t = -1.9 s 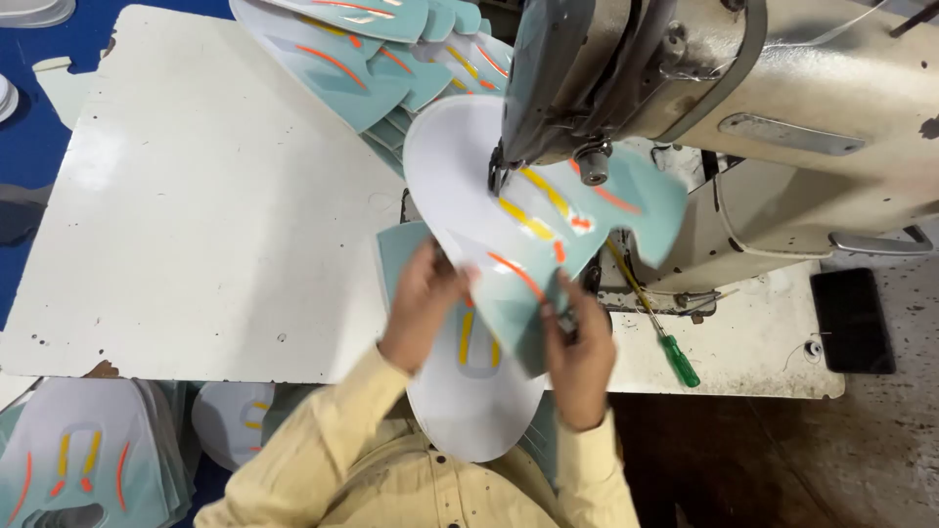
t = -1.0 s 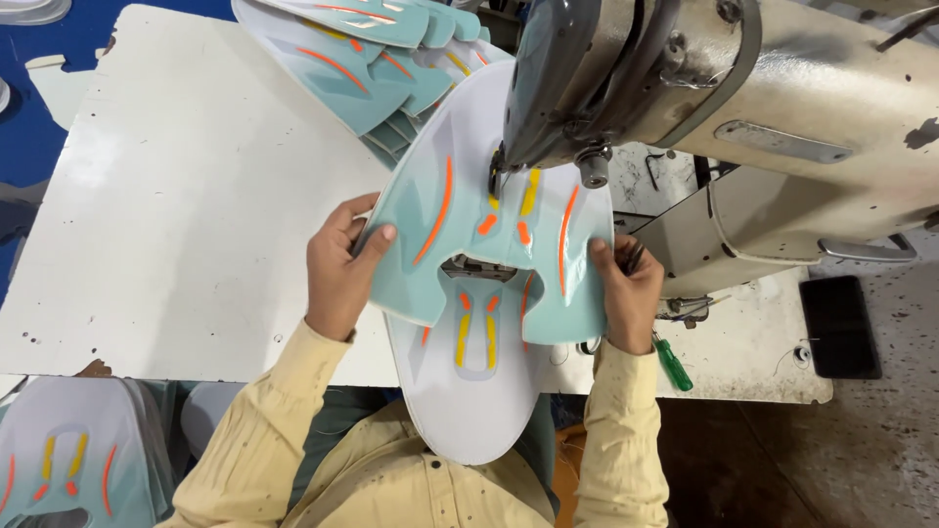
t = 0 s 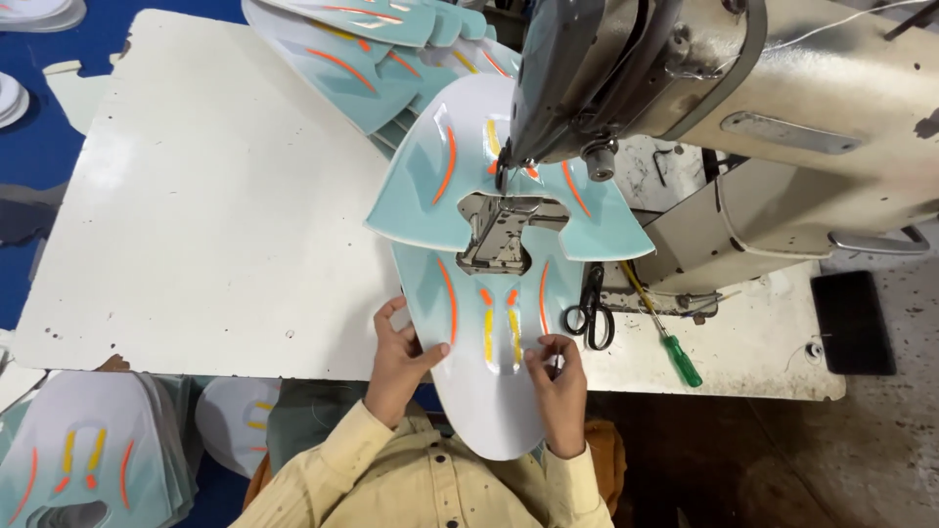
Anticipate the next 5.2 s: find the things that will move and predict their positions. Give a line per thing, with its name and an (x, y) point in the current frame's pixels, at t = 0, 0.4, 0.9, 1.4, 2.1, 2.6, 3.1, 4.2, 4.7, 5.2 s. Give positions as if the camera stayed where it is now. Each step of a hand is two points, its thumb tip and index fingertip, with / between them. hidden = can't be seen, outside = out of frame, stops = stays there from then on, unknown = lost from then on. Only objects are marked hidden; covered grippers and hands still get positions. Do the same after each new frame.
mint and white shoe upper: (502, 161) (502, 161) (502, 161) (502, 161) (478, 107) (462, 45) (375, 23) stops
mint and white shoe upper: (496, 326) (502, 296) (502, 270) (511, 234) (514, 214) (514, 214) (514, 223) (531, 183) (534, 191) (533, 213)
purple thread snips: (553, 356) (603, 338) (619, 295) (629, 249) hidden hidden (630, 233) (622, 239) (606, 323) (536, 330)
left hand: (445, 345)/(406, 296) (416, 298)/(422, 256) (440, 280)/(432, 246) (448, 241)/(440, 209) (423, 113)/(426, 83) (393, 54)/(389, 15) (462, 306)/(456, 263) (431, 211)/(442, 188) (461, 249)/(461, 229) (480, 292)/(470, 250)
right hand: (526, 352)/(538, 343) (561, 322)/(560, 303) (572, 283)/(575, 264) (582, 241)/(585, 219) (549, 151)/(552, 122) (532, 143)/(530, 131) (579, 229)/(590, 200) (577, 225)/(584, 219) (568, 295)/(565, 281) (521, 318)/(528, 283)

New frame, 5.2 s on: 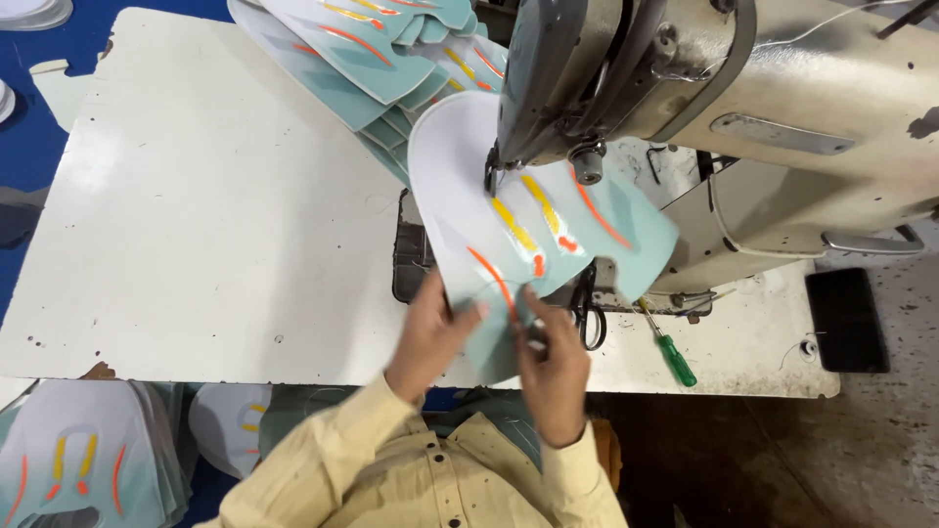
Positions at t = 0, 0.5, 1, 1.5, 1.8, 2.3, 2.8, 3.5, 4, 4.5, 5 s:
mint and white shoe upper: (531, 220) (513, 233) (512, 195) (505, 165) stops
stack of mint and white shoe uppers: (81, 462) (81, 462) (81, 462) (81, 462) (81, 462) (81, 462) (81, 462) (81, 462) (81, 462) (119, 436) (106, 423)
purple thread snips: (536, 340) (630, 287) (634, 242) (569, 297) (535, 326) (518, 305) (516, 306) (549, 310) stops
left hand: (478, 302)/(467, 258) (397, 288)/(385, 250) (403, 229)/(391, 198) (361, 209)/(360, 184) (353, 326)/(353, 307) (191, 430)/(196, 420) (275, 506)/(270, 511) (266, 456)/(267, 453) (206, 451)/(194, 468) (157, 480)/(184, 469) (151, 467)/(173, 461)
right hand: (520, 327)/(526, 291) (618, 275)/(630, 264) (599, 233)/(599, 237) (641, 256)/(628, 254) (520, 325)/(530, 307) (495, 319)/(509, 299) (509, 334)/(499, 321) outside/(433, 521) (540, 370)/(519, 371) (581, 346)/(561, 350) (580, 347)/(554, 353)

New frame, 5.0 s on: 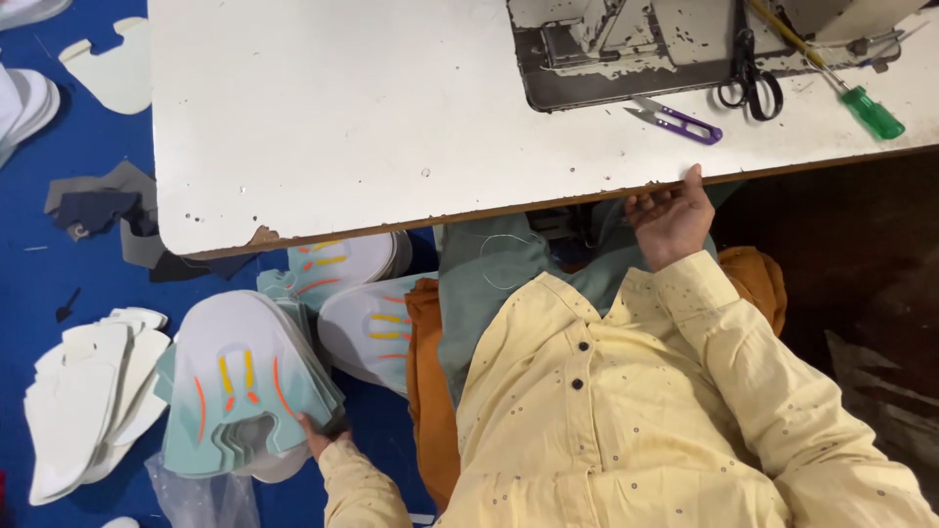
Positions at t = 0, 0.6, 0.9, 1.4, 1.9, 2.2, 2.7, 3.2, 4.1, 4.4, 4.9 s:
stack of mint and white shoe uppers: (242, 381) (200, 405) (303, 363) (593, 242) (570, 248) (619, 214) (640, 136) (645, 124) stops
mint and white shoe upper: hidden hidden hidden hidden hidden hidden hidden (657, 142) (684, 26) (675, 11) outside
purple thread snips: (678, 120) (678, 120) (678, 120) (678, 120) (678, 120) (702, 143) (738, 178) (764, 203) (831, 42) (823, 15) outside
left hand: (292, 415)/(307, 412) (224, 442)/(206, 457) unknown
right hand: (702, 166)/(670, 186) (662, 183)/(614, 199) (519, 256)/(495, 273) (729, 192)/(646, 192) (672, 262)/(618, 222) (692, 178)/(692, 157) (735, 200)/(751, 191) (773, 204)/(762, 191) (769, 39)/(768, 7) (759, 12)/outside outside

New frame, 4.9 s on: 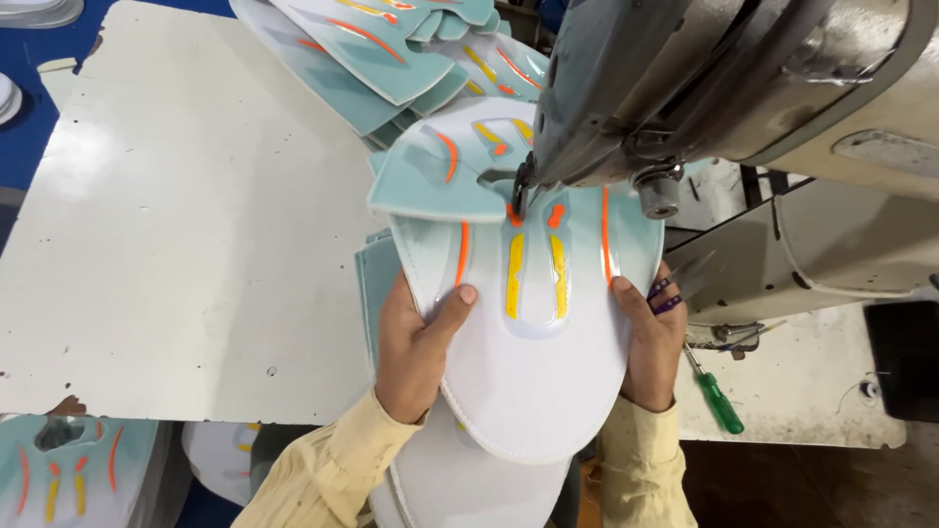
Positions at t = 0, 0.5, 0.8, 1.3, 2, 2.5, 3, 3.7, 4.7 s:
mint and white shoe upper: (491, 147) (491, 147) (482, 127) (412, 5) hidden hidden hidden hidden hidden
mint and white shoe upper: (536, 276) (531, 263) (531, 263) (531, 263) (528, 265) (532, 208) (545, 203) (554, 224) (526, 252)
purple thread snips: (665, 296) (728, 177) (714, 198) (695, 229) (673, 264) (676, 199) (677, 249) hidden (671, 311)
left hand: (469, 291)/(459, 248) (337, 132)/(365, 130) (425, 114)/(433, 79) (366, 138)/(305, 96) (466, 335)/(452, 277) (475, 263)/(462, 220) (454, 220)/(459, 199) (458, 267)/(468, 249) (385, 281)/(380, 239)
right hand: (621, 282)/(627, 251) (711, 178)/(743, 151) (567, 162)/(565, 130) (653, 208)/(678, 232) (603, 257)/(613, 230) (613, 196)/(617, 180) (624, 234)/(636, 231) (627, 318)/(633, 278) (619, 305)/(620, 305)

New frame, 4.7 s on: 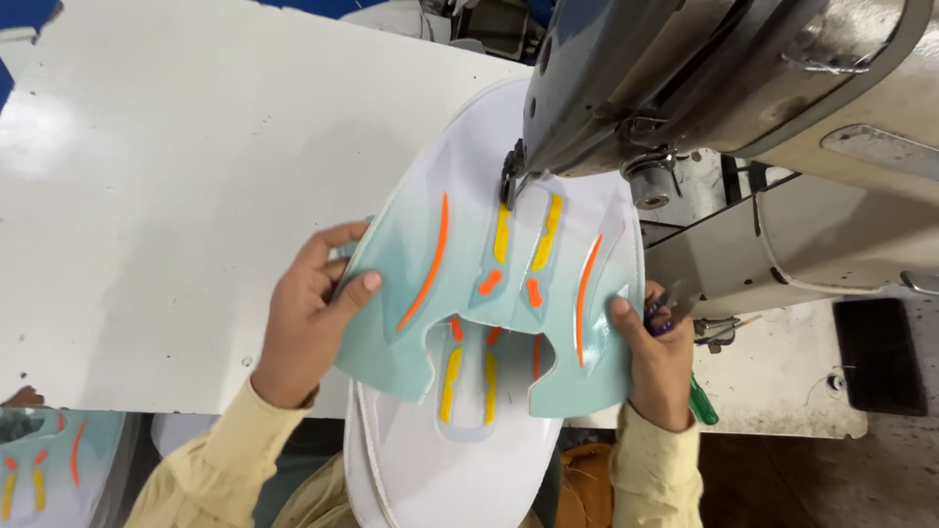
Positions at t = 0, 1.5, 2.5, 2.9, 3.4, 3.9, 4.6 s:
mint and white shoe upper: (521, 249) (518, 156) (518, 156) (518, 156) (518, 156) (518, 156) (497, 113)
mint and white shoe upper: (469, 389) (469, 389) (499, 370) (511, 340) (522, 307) (531, 254) (538, 243)
purple thread snips: (665, 311) hidden (626, 438) (638, 395) (660, 359) (667, 302) (684, 271)
left hand: (380, 275)/(375, 233) (423, 462)/(402, 402) (436, 428)/(384, 360) (426, 386)/(415, 295) (440, 306)/(436, 255) (454, 250)/(448, 210) (424, 98)/(437, 68)
right hand: (613, 304)/(614, 305) (639, 488)/(638, 446) (599, 425)/(600, 389) (584, 389)/(598, 343) (601, 349)/(620, 307) (612, 297)/(633, 260) (587, 154)/(581, 117)

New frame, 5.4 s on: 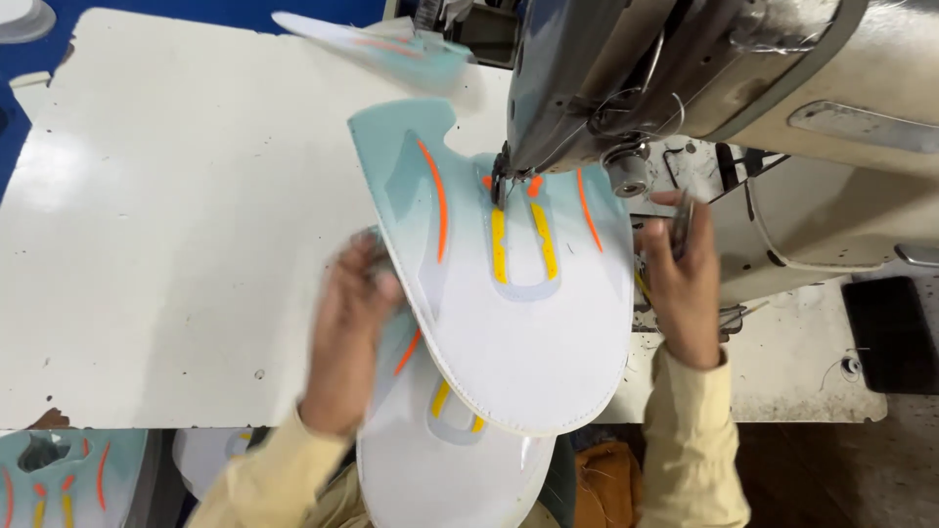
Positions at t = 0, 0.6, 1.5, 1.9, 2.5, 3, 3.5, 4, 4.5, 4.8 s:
mint and white shoe upper: (521, 246) (518, 209) (543, 200) (542, 212) (517, 257) (515, 213) (499, 175) stops
mint and white shoe upper: (458, 418) (458, 418) (458, 418) (458, 418) (458, 418) (458, 418) (458, 418) (461, 396) (491, 317) (485, 278)
purple thread snips: (682, 224) (653, 221) hidden hidden hidden (674, 276) (629, 441) (601, 405) (650, 346) (643, 321)
left hand: (391, 283)/(382, 236) (458, 289)/(449, 250) (463, 284)/(468, 270) (433, 251)/(441, 226) (393, 328)/(386, 284) (378, 247)/(369, 212) (377, 391)/(338, 337) (411, 424)/(381, 361) (423, 328)/(425, 283) (413, 299)/(413, 248)
right hand: (650, 219)/(660, 207) (596, 220)/(597, 199) (569, 360)/(567, 345) (595, 302)/(613, 267) (685, 337)/(673, 338) (619, 260)/(621, 258) (599, 428)/(615, 392) (550, 400)/(565, 389) (596, 337)/(588, 308) (591, 311)/(595, 281)

